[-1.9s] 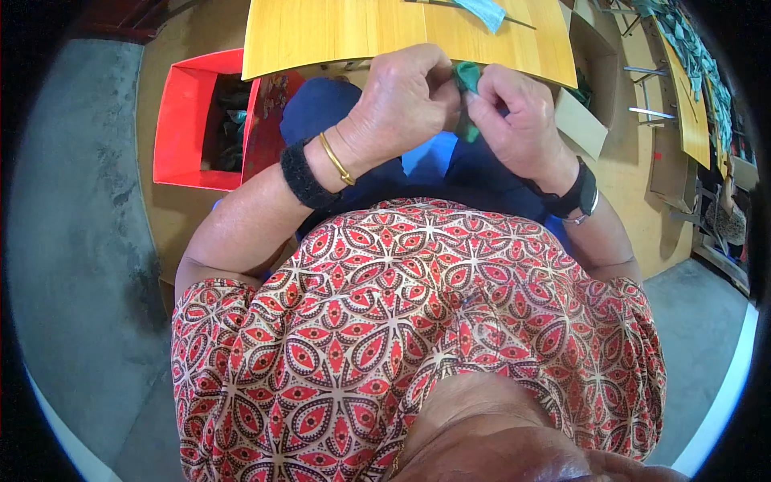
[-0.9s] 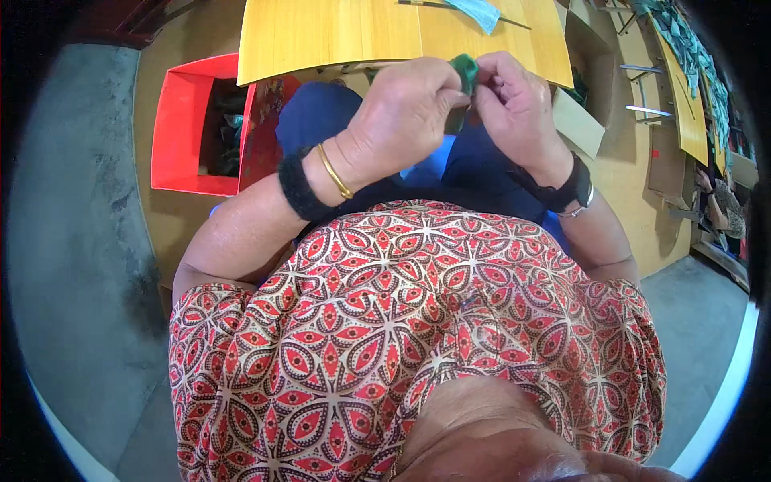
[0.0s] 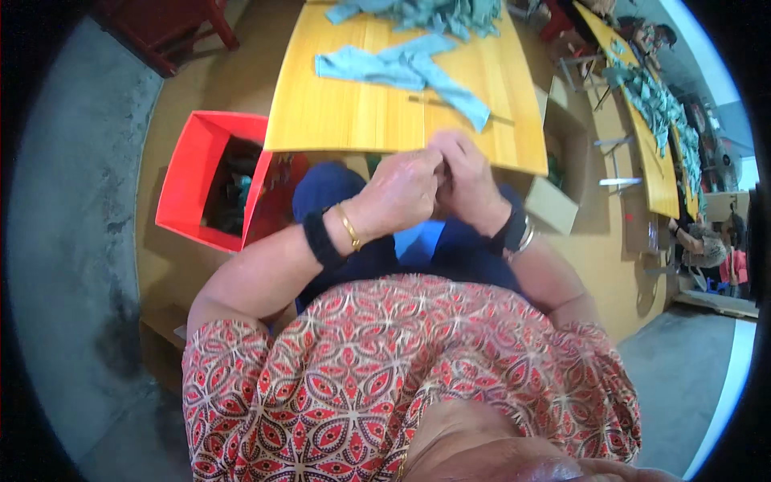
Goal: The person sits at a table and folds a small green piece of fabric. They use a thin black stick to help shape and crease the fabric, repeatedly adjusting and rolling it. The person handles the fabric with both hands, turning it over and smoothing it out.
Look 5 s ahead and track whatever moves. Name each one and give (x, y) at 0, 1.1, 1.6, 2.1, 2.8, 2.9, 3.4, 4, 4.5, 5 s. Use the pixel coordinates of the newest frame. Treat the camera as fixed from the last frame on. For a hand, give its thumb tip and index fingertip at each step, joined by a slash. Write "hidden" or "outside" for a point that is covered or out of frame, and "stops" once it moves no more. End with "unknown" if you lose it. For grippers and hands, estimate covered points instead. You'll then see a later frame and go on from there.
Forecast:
green velvet fabric piece: hidden (428, 132) (434, 129) (457, 147) (449, 152) (466, 147) (470, 153) (483, 174) (475, 189) (501, 197)
left hand: (440, 180)/(432, 179) (430, 125)/(433, 123) (418, 109)/(428, 124) (457, 161)/(456, 168) (453, 184)/(436, 185) (465, 188)/(445, 190) (451, 159)/(441, 157) (477, 175)/(466, 169) (469, 207)/(471, 203) (500, 241)/(481, 239)
right hand: (440, 166)/(433, 147) (449, 128)/(430, 132) (450, 129)/(452, 91) (456, 119)/(440, 103) (445, 136)/(448, 113) (442, 140)/(435, 127) (474, 143)/(457, 138) (479, 175)/(476, 153) (480, 186)/(475, 155) (487, 209)/(468, 198)

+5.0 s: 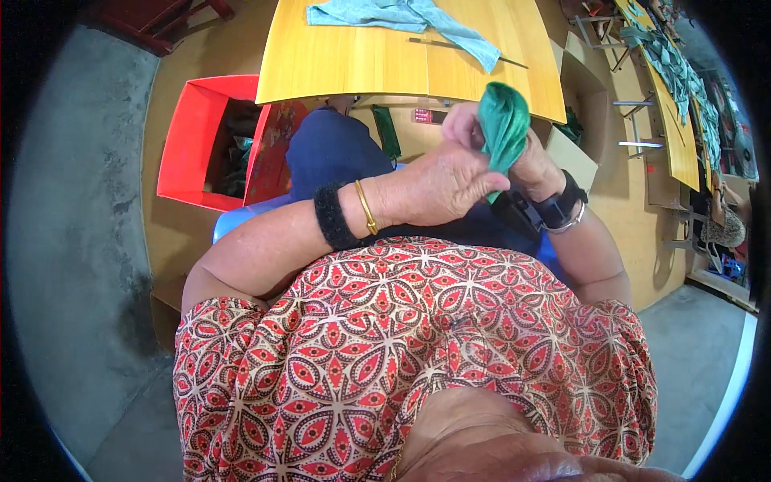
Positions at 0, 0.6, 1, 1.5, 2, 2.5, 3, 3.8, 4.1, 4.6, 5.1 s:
green velvet fabric piece: (504, 130) (473, 110) (480, 126) (491, 122) (477, 110) (481, 120) (467, 143) (451, 102) (453, 112) (460, 99) (449, 109)
left hand: (505, 181)/(483, 180) (474, 115)/(471, 102) (461, 116)/(467, 109) (458, 106)/(454, 120) (457, 98)/(446, 119) (457, 112)/(460, 130) (428, 94)/(430, 104) (450, 119)/(445, 120) (447, 111)/(448, 117) (449, 114)/(443, 112) (432, 96)/(440, 101)
right hand: (486, 142)/(466, 132) (476, 120)/(477, 103) (464, 127)/(466, 113) (492, 118)/(509, 105) (493, 121)/(489, 101) (494, 132)/(491, 106) (480, 125)/(467, 89) (465, 115)/(469, 110) (473, 114)/(469, 113) (481, 115)/(477, 105) (464, 117)/(460, 117)

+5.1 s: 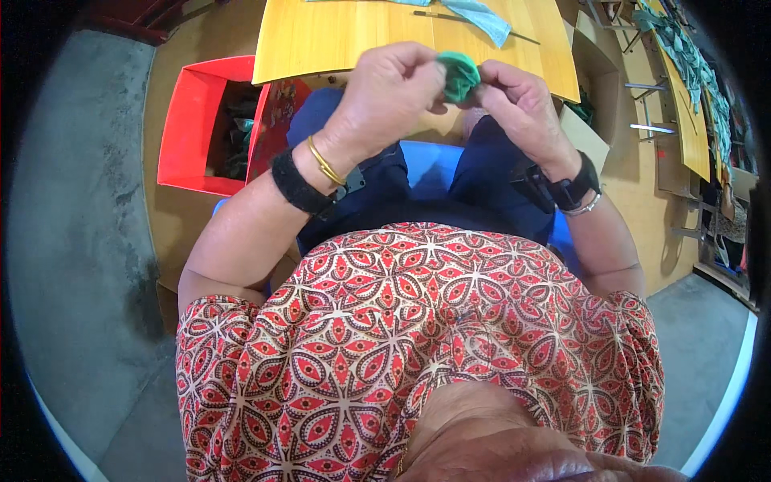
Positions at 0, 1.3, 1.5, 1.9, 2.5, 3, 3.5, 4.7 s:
green velvet fabric piece: (458, 78) (391, 50) (402, 59) (441, 67) (454, 60) (455, 57) (475, 115) (454, 91)
thin black stick: (477, 23) (520, 24) (508, 60) (498, 102) (535, 86) (516, 97) (502, 85) (507, 85)
left hand: (439, 64)/(448, 70) (367, 17)/(393, 13) (364, 9)/(398, 6) (414, 18)/(471, 32) (407, 32)/(427, 16) (457, 59)/(468, 50) (471, 72)/(483, 72) (467, 92)/(487, 73)
right hand: (475, 87)/(470, 87) outside (488, 54)/(471, 57) (472, 115)/(462, 102) (507, 102)/(504, 100) (482, 117)/(495, 91) (506, 110)/(476, 99) (488, 101)/(475, 99)

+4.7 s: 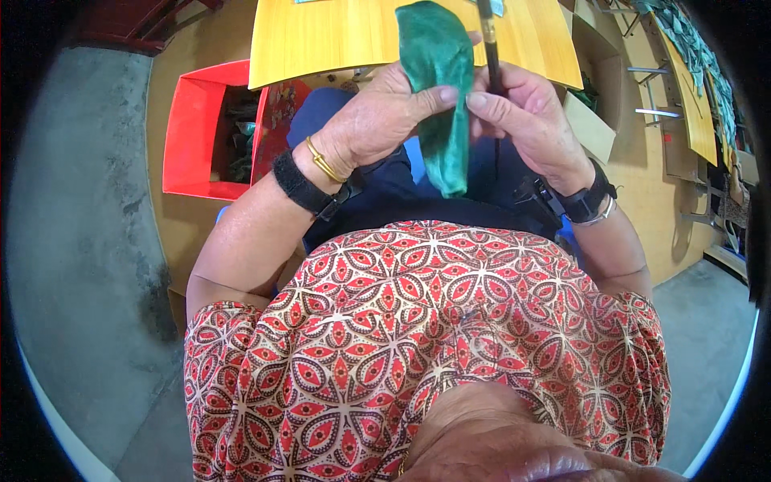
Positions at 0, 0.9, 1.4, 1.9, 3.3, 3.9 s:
green velvet fabric piece: (441, 89) (481, 90) (479, 85) (476, 80) (453, 69) (460, 71)
thin black stick: (495, 82) (501, 58) (509, 58) (497, 88) (492, 83) (502, 76)
left hand: (455, 89)/(474, 69) (451, 63)/(478, 48) (463, 76)/(479, 58) (469, 88)/(475, 87) (457, 80)/(456, 86) (456, 83)/(451, 85)
right hand: (477, 97)/(464, 96) (486, 64)/(472, 63) (490, 65)/(474, 55) (479, 85)/(478, 65) (475, 92)/(465, 95) (479, 75)/(471, 87)

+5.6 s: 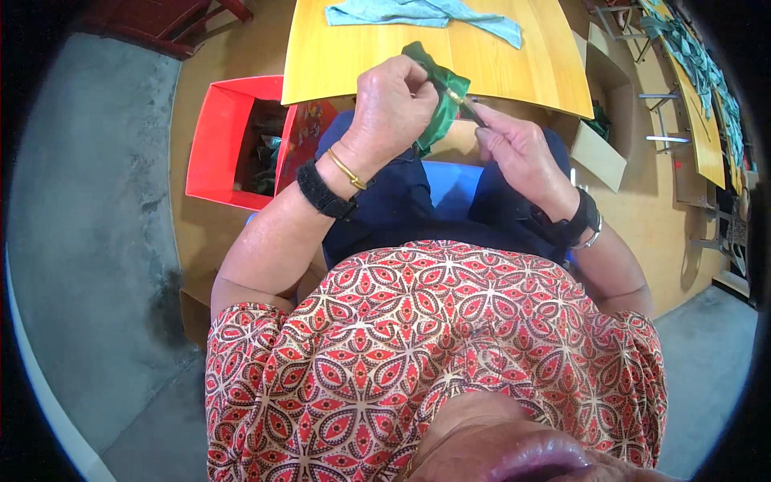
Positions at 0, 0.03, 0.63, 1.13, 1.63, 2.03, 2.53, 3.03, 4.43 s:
green velvet fabric piece: (446, 102) (446, 101) (453, 74) (477, 87) (460, 81) (478, 84) (453, 81) (480, 85) (475, 78)
thin black stick: (478, 120) (479, 119) (475, 117) (482, 110) (489, 103) (486, 110) (482, 121) hidden hidden
left hand: (431, 84)/(422, 80) (431, 84)/(422, 81) (449, 116)/(441, 114) (465, 130)/(448, 127) (454, 94)/(459, 84) (475, 121)/(484, 112) (449, 56)/(474, 65) (473, 96)/(487, 114) (474, 100)/(456, 96)
right hand: (485, 132)/(465, 106) (486, 133)/(467, 106) (480, 132)/(475, 127) (491, 109)/(483, 114) (491, 115)/(483, 119) (501, 121)/(488, 144) (481, 128)/(471, 134) (495, 136)/(474, 129) (496, 125)/(484, 145)

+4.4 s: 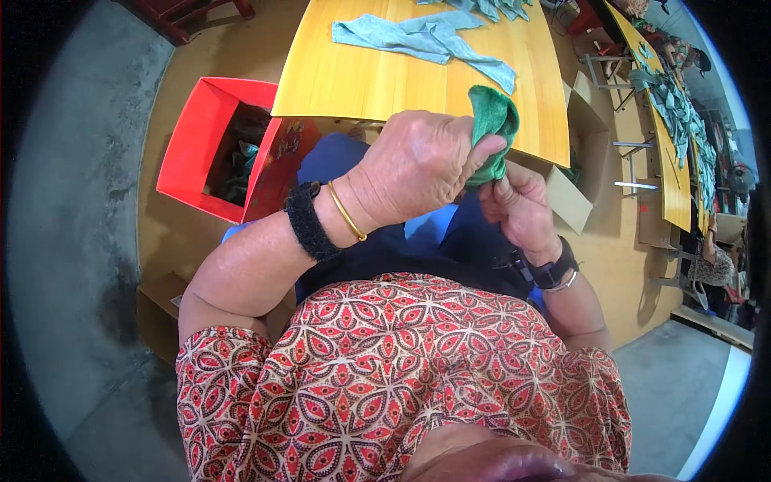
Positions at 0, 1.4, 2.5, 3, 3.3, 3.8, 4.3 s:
green velvet fabric piece: (493, 129) (473, 123) (476, 143) (479, 142) (489, 139) (487, 138) (480, 156)
left hand: (488, 151)/(470, 144) (472, 159)/(452, 141) (456, 110)/(453, 126) (469, 124)/(459, 107) (476, 127)/(467, 125) (479, 145)/(479, 118) (483, 145)/(470, 133)
right hand: (498, 175)/(482, 192) (497, 165)/(484, 181) (511, 180)/(493, 202) (509, 168)/(488, 187) (513, 170)/(489, 190) (507, 175)/(488, 189) (495, 178)/(482, 190)

